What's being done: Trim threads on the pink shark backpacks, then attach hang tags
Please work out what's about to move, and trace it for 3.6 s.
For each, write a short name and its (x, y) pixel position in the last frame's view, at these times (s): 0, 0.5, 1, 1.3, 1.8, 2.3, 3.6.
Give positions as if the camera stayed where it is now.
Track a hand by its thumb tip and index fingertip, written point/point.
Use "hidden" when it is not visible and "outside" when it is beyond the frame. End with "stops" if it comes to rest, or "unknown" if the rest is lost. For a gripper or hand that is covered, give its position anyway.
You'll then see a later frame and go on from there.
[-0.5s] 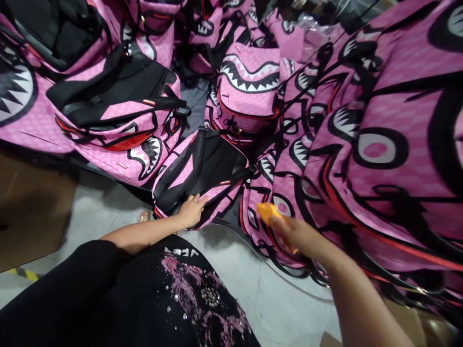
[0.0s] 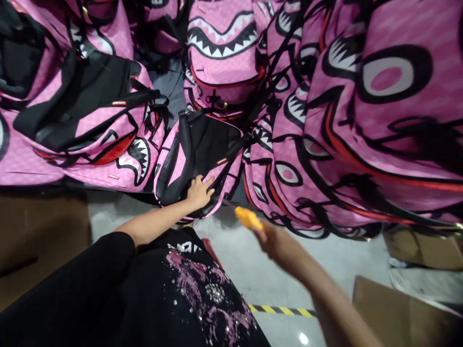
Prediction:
orange corded tool with metal nozzle: (248, 219) (214, 213) (221, 212) (222, 213) (217, 252) (192, 242) (208, 236)
left hand: (212, 191)/(213, 178) (179, 182)/(180, 176) (168, 169)/(176, 174) (162, 166)/(175, 172) (171, 169)/(182, 176) (179, 191)/(179, 185) (194, 238)/(203, 219)
right hand: (247, 224)/(253, 232) (209, 218)/(218, 219) (216, 216)/(224, 213) (218, 220)/(223, 219) (210, 258)/(212, 256) (192, 248)/(195, 251) (206, 239)/(203, 238)

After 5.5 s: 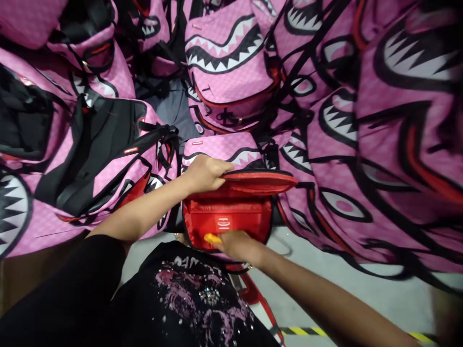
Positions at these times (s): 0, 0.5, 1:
orange corded tool with metal nozzle: (213, 239) (229, 232) (247, 225)
left hand: (218, 177)/(223, 177) (238, 175)/(227, 176) (241, 176)/(238, 175)

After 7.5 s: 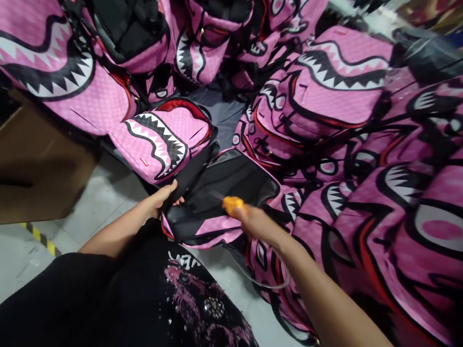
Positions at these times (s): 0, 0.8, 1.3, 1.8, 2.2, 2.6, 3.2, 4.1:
orange corded tool with metal nozzle: hidden (264, 225) (258, 252) (208, 245) (183, 241) (193, 229) (199, 230) (152, 261)
pink shark backpack: (221, 198) (219, 187) (221, 190) (221, 186) (224, 187) (219, 186) (225, 184) (223, 186)
left hand: (178, 178)/(184, 196) (208, 218)/(219, 197) (210, 186)/(211, 192) (219, 205)/(225, 194) (201, 200)/(208, 191) (182, 171)/(182, 173) (192, 168)/(197, 183) (195, 168)/(200, 184)

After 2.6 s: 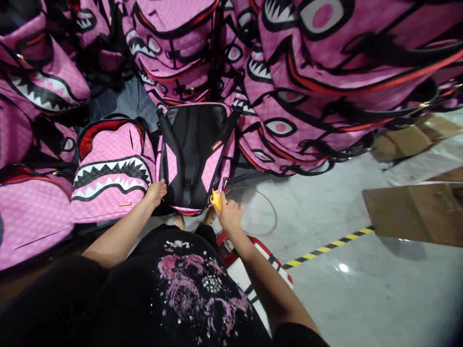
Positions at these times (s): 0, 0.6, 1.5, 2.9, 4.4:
orange corded tool with metal nozzle: (216, 200) (221, 196) (221, 251) (223, 248) (240, 214)
left hand: (163, 179)/(164, 180) (166, 169)/(182, 173) (167, 167)/(184, 171) (182, 219)/(181, 220) (220, 236)/(215, 238)
right hand: (216, 207)/(224, 195) (220, 200)/(226, 190) (218, 252)/(218, 242) (217, 253)/(217, 243) (234, 221)/(231, 220)

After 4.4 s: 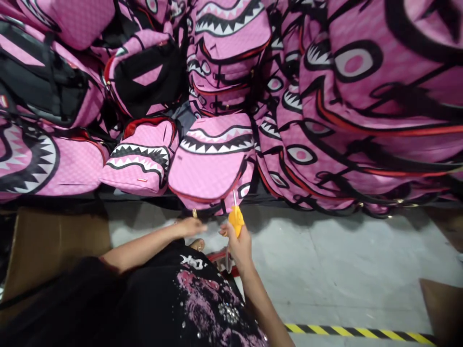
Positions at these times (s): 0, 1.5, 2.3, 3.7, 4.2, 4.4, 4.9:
orange corded tool with metal nozzle: (236, 221) (218, 205) (249, 159) hidden (270, 179) (277, 180) (308, 218)
pink shark backpack: (213, 162) (216, 156) (223, 144) hidden hidden hidden (251, 134)
left hand: (210, 230)/(205, 232) (223, 131)/(225, 136) (232, 121)/(226, 129) (242, 212)/(242, 215) unknown
right hand: (228, 224)/(226, 225) (218, 197)/(225, 202) (247, 162)/(252, 167) unknown

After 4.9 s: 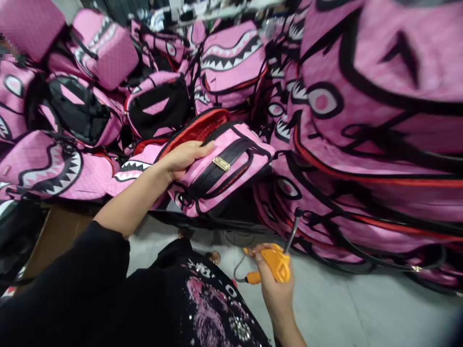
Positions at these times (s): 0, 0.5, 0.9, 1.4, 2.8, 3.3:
orange corded tool with metal nozzle: (275, 262) (243, 226) (259, 233) (248, 248) (182, 199) (193, 198)
pink shark backpack: (216, 166) (190, 172) (198, 171) (199, 164) (149, 161) (151, 156)
left hand: (219, 145)/(218, 155) (193, 152)/(211, 137) (215, 166)/(228, 151) (210, 151)/(219, 149) (119, 158)/(127, 157) (145, 142)/(150, 131)
right hand: (256, 254)/(262, 248) (228, 217)/(239, 207) (242, 219)/(257, 221) (237, 230)/(252, 228) (174, 197)/(181, 188) (180, 195)/(192, 188)

